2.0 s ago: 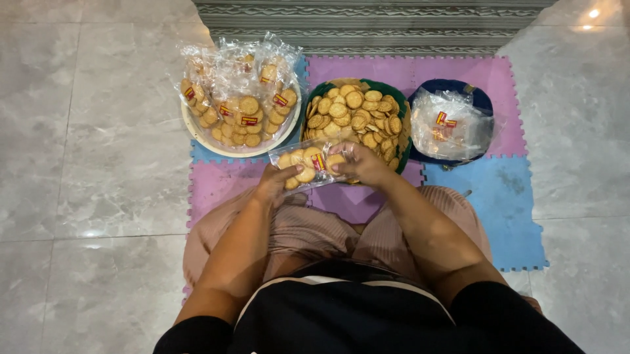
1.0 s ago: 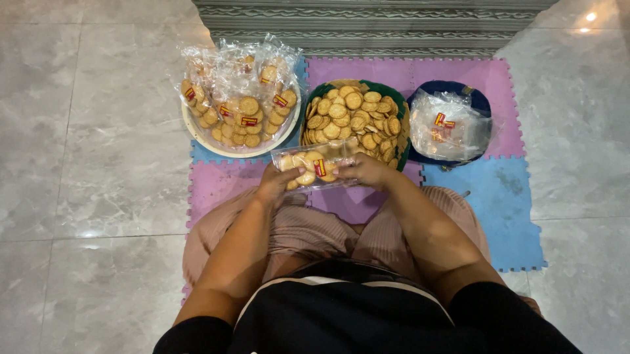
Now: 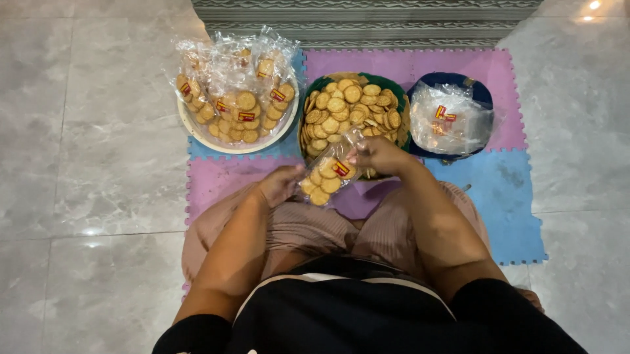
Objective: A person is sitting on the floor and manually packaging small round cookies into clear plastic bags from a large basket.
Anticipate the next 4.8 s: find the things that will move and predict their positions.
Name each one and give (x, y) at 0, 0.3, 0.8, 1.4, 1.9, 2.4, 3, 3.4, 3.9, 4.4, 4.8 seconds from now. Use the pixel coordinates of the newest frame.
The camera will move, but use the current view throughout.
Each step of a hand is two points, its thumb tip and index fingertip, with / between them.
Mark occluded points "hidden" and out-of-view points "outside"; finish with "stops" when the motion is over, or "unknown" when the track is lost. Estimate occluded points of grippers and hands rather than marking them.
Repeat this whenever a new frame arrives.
clear bag of cookies: (329, 175) (330, 185) (328, 184) (328, 185) (332, 188) (330, 190) (328, 182) (313, 163) (312, 173) (306, 167) (299, 163)
left hand: (300, 162)/(312, 173) (327, 203)/(326, 184) (324, 199)/(324, 179) (328, 199)/(327, 179) (327, 201)/(328, 183) (331, 205)/(334, 188) (332, 184)/(332, 169) (307, 163)/(306, 154) (308, 175)/(307, 164) (301, 166)/(301, 157) (292, 161)/(291, 151)
right hand: (352, 167)/(351, 162) (344, 178)/(347, 173) (348, 180)/(354, 176) (353, 164)/(345, 147) (358, 189)/(345, 180) (342, 183)/(339, 182) (346, 165)/(343, 159) (375, 139)/(376, 132) (375, 166)/(381, 168) (369, 165)/(376, 163) (456, 189)/(491, 219)

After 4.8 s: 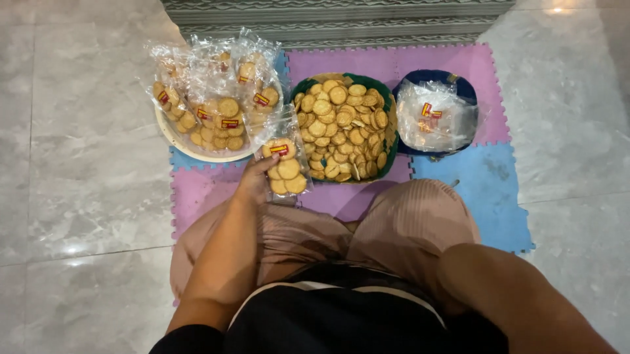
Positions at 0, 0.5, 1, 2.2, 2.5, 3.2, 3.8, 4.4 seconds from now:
clear bag of cookies: (283, 161) (281, 159) (280, 160) (287, 167) (287, 168) (306, 183) (307, 189) (309, 189)
round cookie: hidden hidden hidden hidden (353, 144) (332, 131) (320, 163) (320, 166)
left hand: (276, 160)/(275, 150) (274, 160)/(272, 150) (271, 163)/(270, 153) (283, 170)/(280, 156) (285, 173)/(283, 158) (308, 189)/(308, 170) stops
right hand: (442, 182)/(477, 210) (570, 199)/(570, 219) (415, 146)/(413, 134) (366, 155)/(368, 148) (359, 144)/(360, 138) (338, 131)/(345, 118) (327, 160)/(323, 151) (324, 170)/(320, 155)

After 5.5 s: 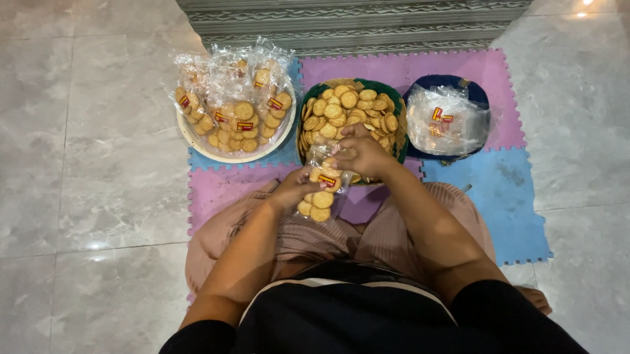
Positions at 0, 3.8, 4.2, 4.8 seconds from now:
clear bag of cookies: (322, 190) (330, 201) (330, 198) (333, 202)
right hand: (333, 171)/(335, 155) (351, 176)/(342, 172) (353, 171)/(345, 168) (341, 173)/(347, 148)

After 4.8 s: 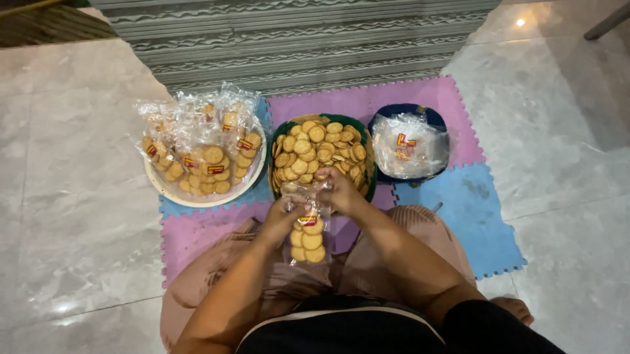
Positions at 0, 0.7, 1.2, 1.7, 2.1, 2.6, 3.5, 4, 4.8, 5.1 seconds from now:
clear bag of cookies: (308, 228) (313, 222) (321, 218) (308, 224) (303, 219) (306, 224) (309, 222) (302, 222) (304, 225) (307, 223)
left hand: (309, 210)/(306, 202) (297, 185)/(299, 192) (297, 190)/(301, 194) (293, 184)/(298, 194) (277, 182)/(287, 193) (301, 193)/(299, 194) (301, 193)/(301, 198) (279, 183)/(286, 195) stops
right hand: (314, 199)/(318, 174) (307, 192)/(308, 186) (320, 176)/(319, 180) (306, 191)/(309, 188) (310, 183)/(315, 188) (302, 194)/(307, 194) (304, 185)/(311, 191) (311, 176)/(310, 187) (304, 189)/(304, 192) (306, 184)/(310, 189)

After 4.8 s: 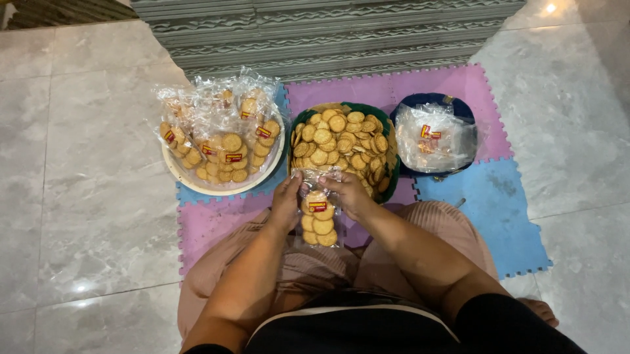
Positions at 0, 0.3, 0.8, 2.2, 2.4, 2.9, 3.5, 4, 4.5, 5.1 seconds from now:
clear bag of cookies: (319, 213) (322, 211) (325, 213) (322, 208) (321, 211) (306, 196) (263, 141) (249, 154) (241, 152) (241, 152)
clear bag of cookies: (178, 144) (178, 144) (178, 144) (178, 144) (178, 144) (178, 144) (178, 144) (178, 144) (184, 143) (190, 151)
clear bag of cookies: (208, 156) (208, 156) (208, 156) (208, 156) (208, 156) (208, 156) (208, 156) (212, 154) (215, 152) (189, 138)
left hand: (296, 169)/(302, 186) (297, 168)/(303, 186) (319, 183)/(315, 185) (299, 171)/(307, 180) (299, 170)/(305, 179) (292, 163)/(299, 167) (204, 162)/(182, 148) (223, 160)/(209, 147) (226, 162)/(209, 152) (226, 166)/(226, 162)
right hand: (319, 177)/(320, 180) (322, 172)/(326, 177) (319, 174)/(331, 180) (333, 161)/(328, 175) (334, 160)/(329, 173) (315, 206)/(314, 191) (272, 156)/(280, 149) (255, 164)/(260, 154) (249, 166)/(246, 151) (250, 170)/(234, 168)

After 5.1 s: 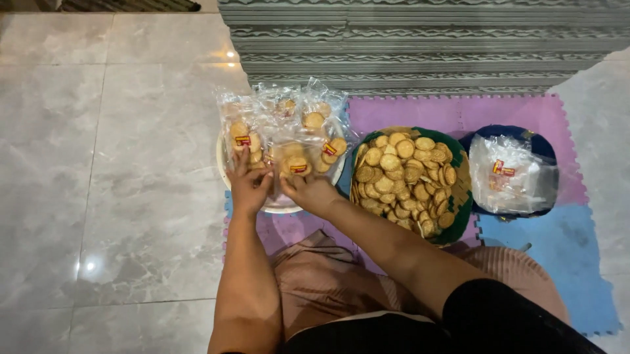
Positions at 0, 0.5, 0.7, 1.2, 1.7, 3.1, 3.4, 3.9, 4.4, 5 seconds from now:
clear bag of cookies: (295, 164) (309, 161) (305, 166) stops
empty clear bag with red label: hidden hidden (512, 173) (511, 162) (506, 161) (389, 231) (391, 241) (410, 247) (397, 229) (368, 207)
clear bag of cookies: (241, 157) (243, 148) (243, 150) (248, 158) (263, 164) stops
clear bag of cookies: (246, 147) (276, 161) (274, 157) (290, 156) stops
left hand: (272, 173)/(271, 168) (268, 177)/(261, 166) (271, 183)/(258, 164) (267, 187)/(246, 164) (298, 203)/(286, 180) (355, 187)/(376, 183) (378, 208)/(394, 208) (396, 252)/(406, 223) (373, 198)/(390, 194) (330, 171)/(358, 177)
right hand: (297, 181)/(281, 177) (315, 191)/(311, 195) (322, 197)/(317, 192) (482, 183)/(494, 154) (476, 172)/(479, 158) (395, 211)/(396, 188) (388, 229)/(389, 207) (419, 228)/(421, 227) (409, 198)/(409, 189) (405, 202)/(405, 197)

